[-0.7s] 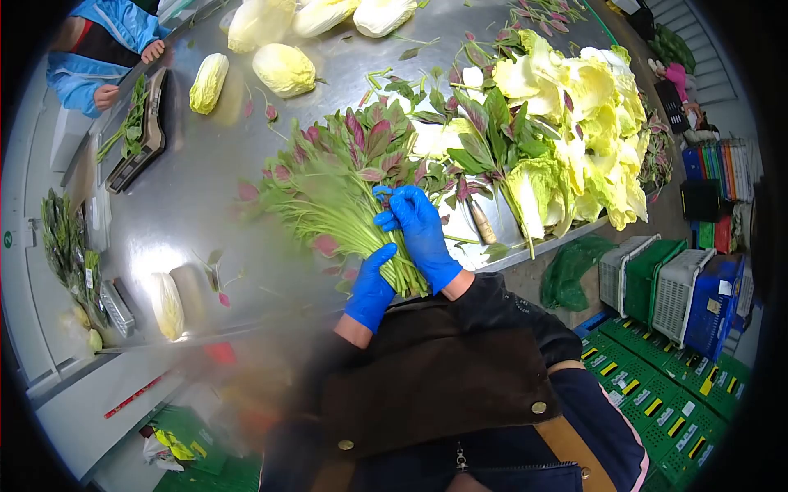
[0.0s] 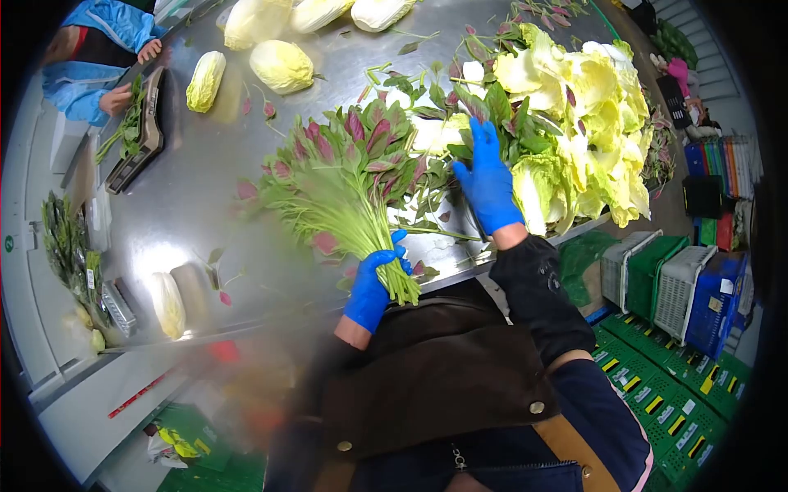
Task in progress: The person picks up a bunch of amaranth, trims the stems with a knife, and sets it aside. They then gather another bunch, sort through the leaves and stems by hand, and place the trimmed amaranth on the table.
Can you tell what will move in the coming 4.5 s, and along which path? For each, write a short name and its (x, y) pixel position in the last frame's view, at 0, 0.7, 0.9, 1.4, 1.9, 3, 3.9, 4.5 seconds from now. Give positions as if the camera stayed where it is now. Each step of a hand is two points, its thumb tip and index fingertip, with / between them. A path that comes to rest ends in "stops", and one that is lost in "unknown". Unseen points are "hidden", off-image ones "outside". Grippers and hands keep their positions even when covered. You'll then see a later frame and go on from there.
large bunch of green and purple amaranth: (345, 197) (341, 199) (340, 197) (333, 193) (301, 153) (205, 118) (177, 177) (177, 168)
left hand: (389, 256)/(401, 235) (389, 255)/(401, 240) (390, 255)/(399, 241) (384, 259)/(393, 238) (323, 247)/(328, 224) (91, 131)/(102, 98) (149, 202)/(142, 185) (246, 262)/(218, 251)
right hand: (453, 156)/(466, 134) (397, 218)/(386, 199) (391, 232)/(386, 214) (406, 202)/(410, 202) (444, 176)/(450, 144) (446, 193)/(436, 181) (313, 199)/(310, 191) (438, 227)/(441, 206)

